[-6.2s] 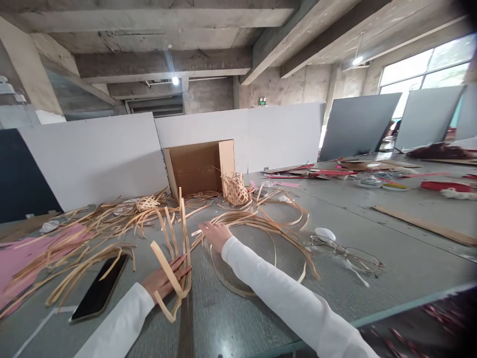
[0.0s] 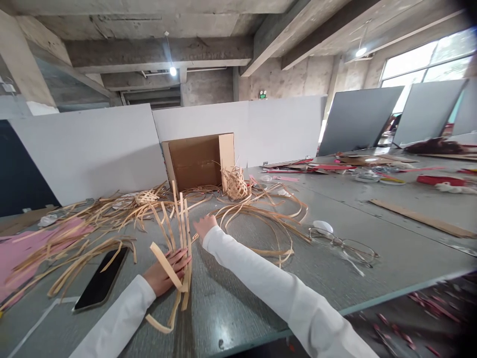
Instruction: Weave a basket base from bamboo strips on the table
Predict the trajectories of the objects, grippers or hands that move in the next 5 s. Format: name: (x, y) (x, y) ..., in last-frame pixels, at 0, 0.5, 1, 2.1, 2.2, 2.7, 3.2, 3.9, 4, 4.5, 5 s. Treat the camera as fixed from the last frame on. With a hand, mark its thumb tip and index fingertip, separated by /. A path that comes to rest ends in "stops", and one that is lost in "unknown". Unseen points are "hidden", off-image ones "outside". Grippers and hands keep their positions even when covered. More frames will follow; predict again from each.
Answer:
thin bamboo strip: (227, 209) (234, 203) (237, 145) (186, 238) (189, 234) (195, 247) (192, 246) (187, 240) hidden hidden hidden
long curved bamboo strip: hidden hidden hidden hidden hidden hidden hidden hidden hidden (242, 211) (234, 179)
right hand: (201, 228)/(199, 227) (205, 197)/(203, 198) (260, 159)/(257, 156) (209, 288)/(199, 282) (211, 278)/(200, 272) (209, 298)/(201, 294) (212, 287)/(201, 285) (219, 227)/(215, 228) (214, 221)/(212, 224) (211, 221)/(211, 223) (240, 168)/(237, 168)

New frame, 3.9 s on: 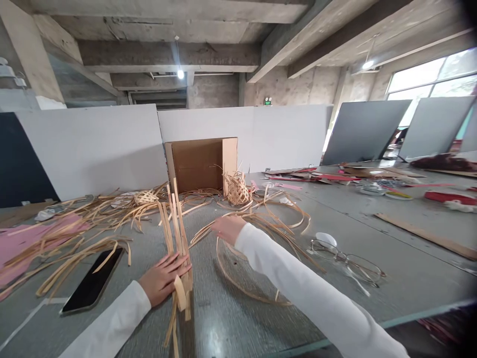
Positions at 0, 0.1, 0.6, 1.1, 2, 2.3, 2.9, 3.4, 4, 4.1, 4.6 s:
long curved bamboo strip: hidden hidden (242, 217) (236, 184) (300, 128) (260, 153) (229, 171) (211, 198) (184, 249) (186, 251) (207, 207)
right hand: (218, 233)/(214, 233) (213, 226)/(211, 229) (210, 225)/(209, 227) (242, 173)/(239, 173) (348, 138)/(335, 133) (291, 143)/(281, 146) (243, 160)/(239, 163) (214, 187)/(224, 203) (195, 270)/(198, 261) (201, 264)/(200, 261) (216, 215)/(215, 216)

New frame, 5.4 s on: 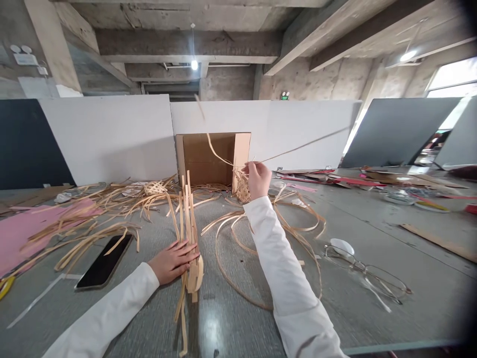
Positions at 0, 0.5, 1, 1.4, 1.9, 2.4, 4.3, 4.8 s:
long curved bamboo strip: (240, 167) (209, 178) (211, 182) (215, 178) (208, 199) (201, 197) (188, 210) (192, 199)
right hand: (249, 162)/(244, 165) (224, 175)/(219, 176) (227, 180)/(223, 183) (225, 184)/(221, 186) (228, 191)/(225, 192) (222, 184)/(215, 185) (194, 205)/(192, 210) unknown

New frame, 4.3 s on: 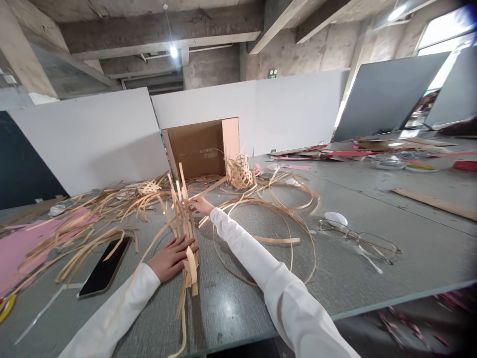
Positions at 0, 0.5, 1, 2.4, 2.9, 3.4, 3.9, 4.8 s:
long curved bamboo strip: (183, 207) (185, 195) (186, 182) (205, 173) (195, 180) (194, 192) (197, 217) (197, 206)

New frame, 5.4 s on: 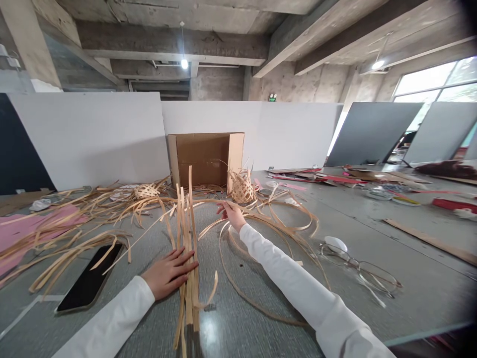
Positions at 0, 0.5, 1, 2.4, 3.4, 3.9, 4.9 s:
long curved bamboo strip: (201, 203) (202, 188) (203, 232) (178, 250) stops
right hand: (222, 199)/(216, 206) (221, 188)/(213, 191) (218, 214)/(219, 224) (186, 288)/(186, 244) (185, 290)/(181, 258) (186, 281)/(184, 263) (189, 300)/(180, 256)

